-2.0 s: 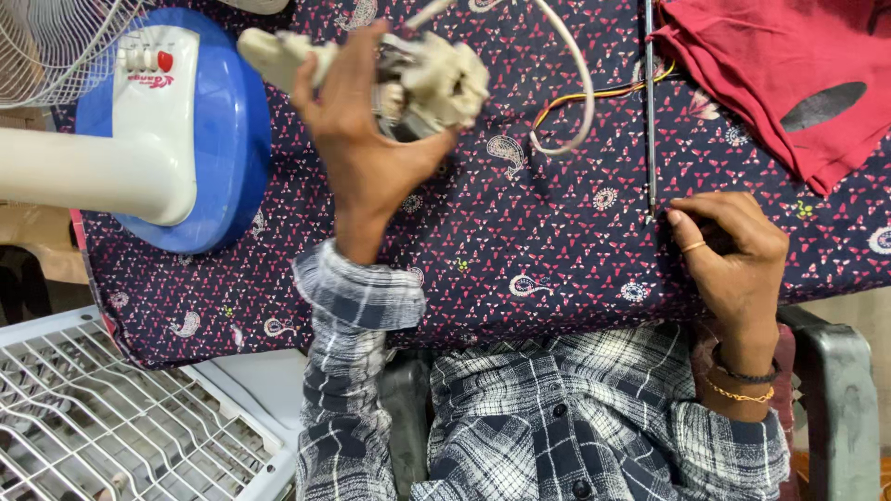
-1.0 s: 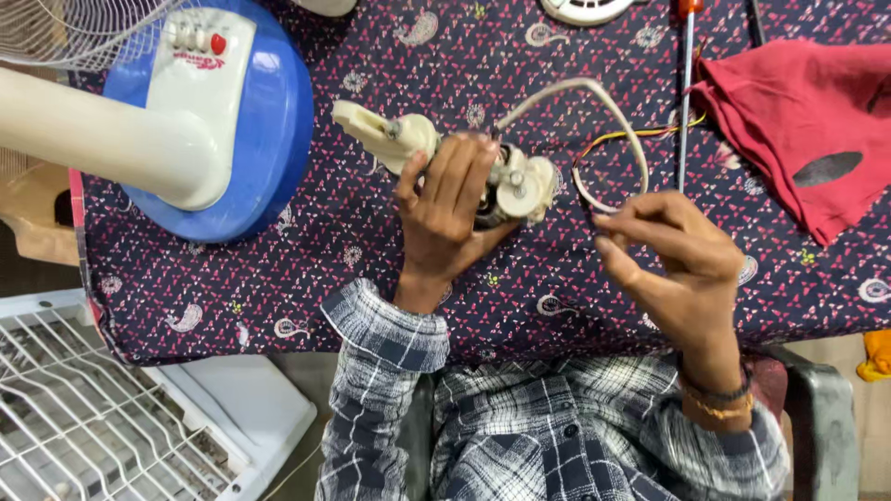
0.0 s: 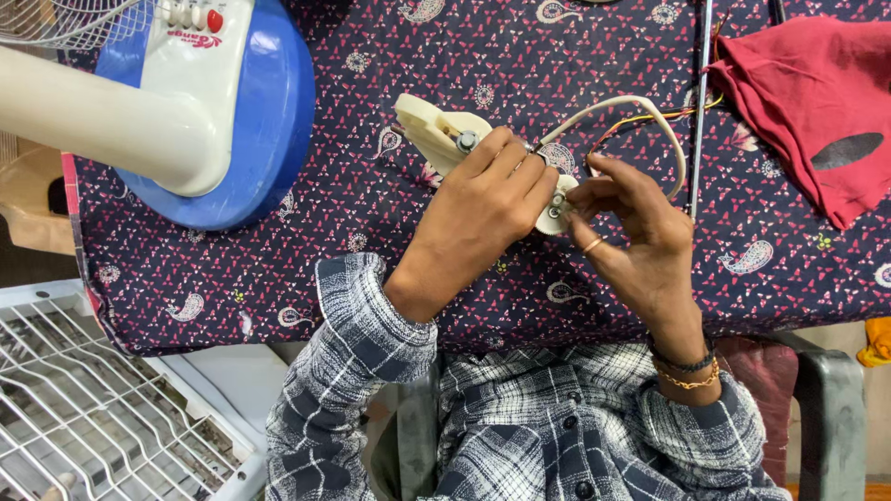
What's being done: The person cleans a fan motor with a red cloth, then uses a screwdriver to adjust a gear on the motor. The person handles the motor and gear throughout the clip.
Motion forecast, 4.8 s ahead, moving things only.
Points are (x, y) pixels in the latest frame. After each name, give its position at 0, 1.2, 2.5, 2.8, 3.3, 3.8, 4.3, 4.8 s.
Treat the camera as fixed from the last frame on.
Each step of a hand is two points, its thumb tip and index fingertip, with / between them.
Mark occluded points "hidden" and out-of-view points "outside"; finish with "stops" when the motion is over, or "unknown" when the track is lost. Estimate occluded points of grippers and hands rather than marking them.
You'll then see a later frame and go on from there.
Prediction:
left hand: (532, 193)/(538, 171) (534, 183)/(547, 154) (525, 181)/(546, 151) (523, 181)/(545, 150) (522, 171)/(543, 146) (523, 176)/(547, 151) (523, 178)/(544, 154) (548, 192)/(570, 166)
right hand: (572, 219)/(593, 156) (555, 205)/(626, 134) (553, 202)/(598, 133) (564, 204)/(595, 164) (583, 187)/(576, 181) (583, 180)/(570, 187) (582, 190)/(567, 191) (579, 188)/(570, 192)

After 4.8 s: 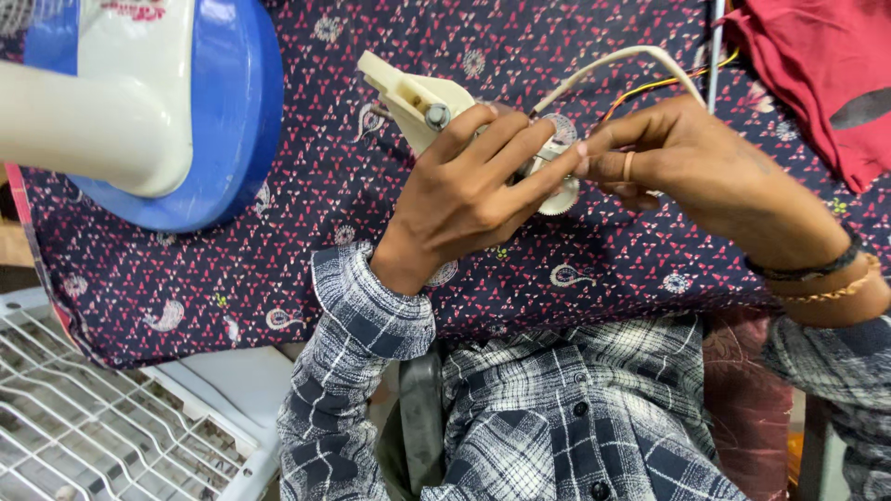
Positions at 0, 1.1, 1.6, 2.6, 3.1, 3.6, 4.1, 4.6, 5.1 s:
left hand: (549, 176)/(573, 145) (559, 154)/(567, 131) (554, 159)/(559, 139) (546, 161)/(565, 143) (552, 167)/(562, 153) (549, 167)/(576, 132) (543, 164)/(563, 148) (551, 167)/(566, 141) (549, 173)/(574, 149)
right hand: (582, 168)/(571, 172) (595, 173)/(575, 167) (581, 202)/(574, 176) (569, 216)/(565, 182) stops

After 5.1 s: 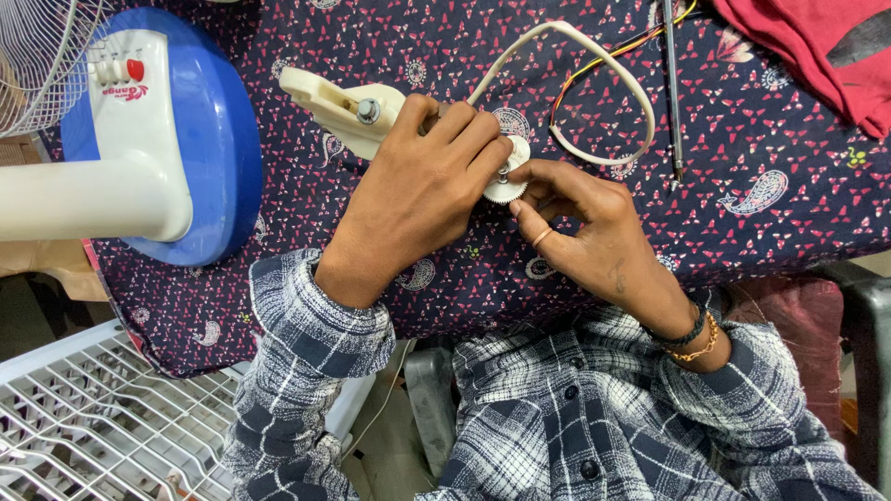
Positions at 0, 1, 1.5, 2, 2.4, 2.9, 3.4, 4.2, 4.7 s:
left hand: (486, 169)/(502, 142) (482, 165)/(497, 147) (481, 164)/(489, 156) (476, 164)/(491, 147) (479, 164)/(487, 153) (492, 171)/(487, 158) (486, 167)/(495, 157) (494, 184)/(510, 137) (494, 187)/(510, 134)
right hand: (517, 209)/(516, 174) (520, 213)/(511, 167) (517, 213)/(510, 167) (517, 212)/(515, 165) (516, 211)/(508, 164) (513, 211)/(505, 160) (758, 154)/(782, 121) (659, 187)/(692, 183) (681, 201)/(687, 193)

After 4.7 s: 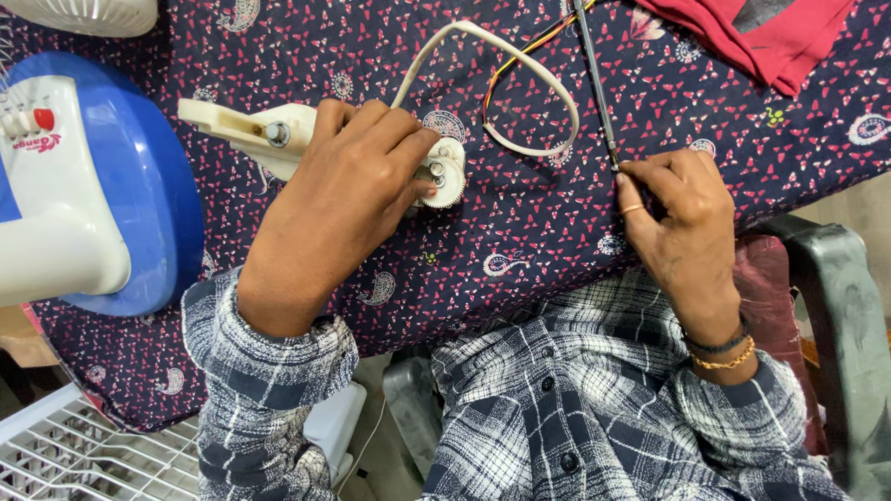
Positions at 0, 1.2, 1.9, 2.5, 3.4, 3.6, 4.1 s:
red T-handle screwdriver: (596, 77) (596, 77) (602, 70) (595, 51) (640, 33) (661, 31) (713, 53)
left hand: (431, 195)/(436, 140) (432, 194)/(439, 143) (432, 193)/(436, 142) (425, 195)/(425, 155) (638, 235)/(607, 182) (600, 209)/(593, 178) (574, 219)/(576, 196)
right hand: (624, 181)/(628, 173) (617, 174)/(633, 176) (602, 105)/(616, 103) (615, 97)/(590, 90) (638, 114)/(616, 97) (632, 121)/(617, 105) (622, 147)/(623, 132)

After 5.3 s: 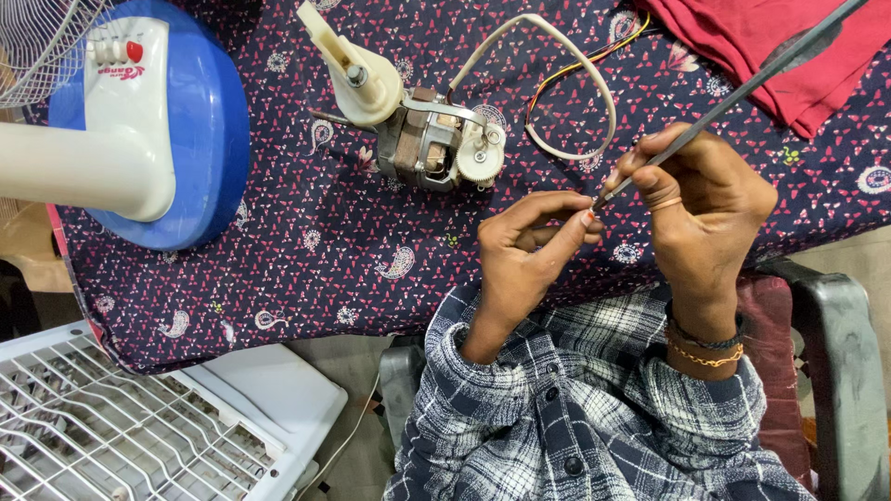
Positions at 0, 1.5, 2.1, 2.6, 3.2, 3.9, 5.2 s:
fan motor with cream bracket, gear and cable: (420, 139) (420, 139) (420, 139) (414, 131) (412, 132) (404, 125) (423, 123)
red T-handle screwdriver: (752, 84) (721, 8) (813, 31) (781, 48) (771, 62) (786, 15) (747, 53)
left hand: (581, 215)/(585, 198) (622, 55)/outside (757, 82)/(756, 54) (782, 67)/(775, 47) (790, 71)/(782, 53) (747, 51)/(754, 17) (472, 231)/(476, 218)
right hand: (636, 158)/(642, 151) (734, 3)/outside (615, 180)/(629, 164) (487, 149)/(482, 115) (487, 144)/(486, 124) (482, 128)/(472, 88) (495, 137)/(487, 111)

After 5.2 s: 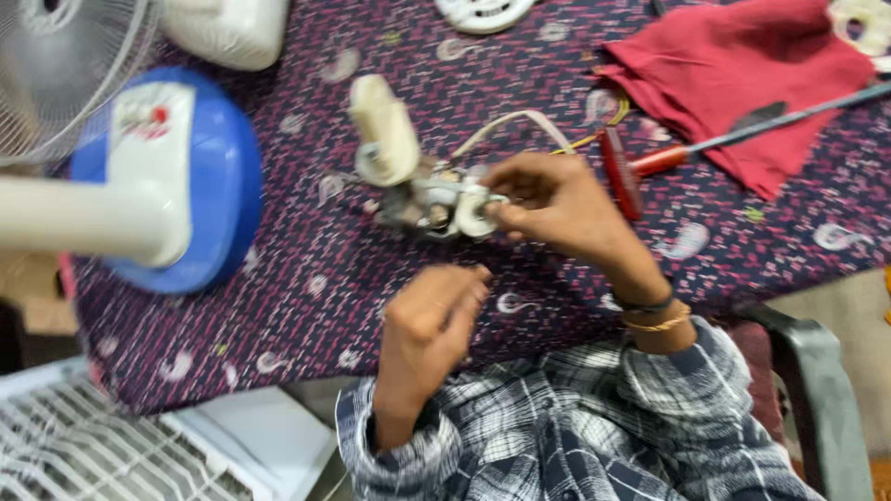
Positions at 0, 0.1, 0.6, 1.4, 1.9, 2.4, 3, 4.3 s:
fan motor with cream bracket, gear and cable: (429, 198) (427, 203) (420, 196) (421, 201) (418, 200) (414, 203) (409, 204) (402, 221)
left hand: (473, 295)/(475, 282) (427, 259)/(424, 245) (470, 225)/(466, 213) (461, 229)/(464, 210) (455, 217)/(452, 199) (467, 213)/(468, 192) (454, 204)/(456, 184) (436, 232)/(439, 219)
right hand: (492, 212)/(484, 188) (492, 218)/(482, 181) (495, 213)/(487, 181) (496, 209)/(489, 193) (501, 206)/(488, 191) (507, 227)/(495, 204) (469, 240)/(471, 191) (482, 198)/(478, 175)

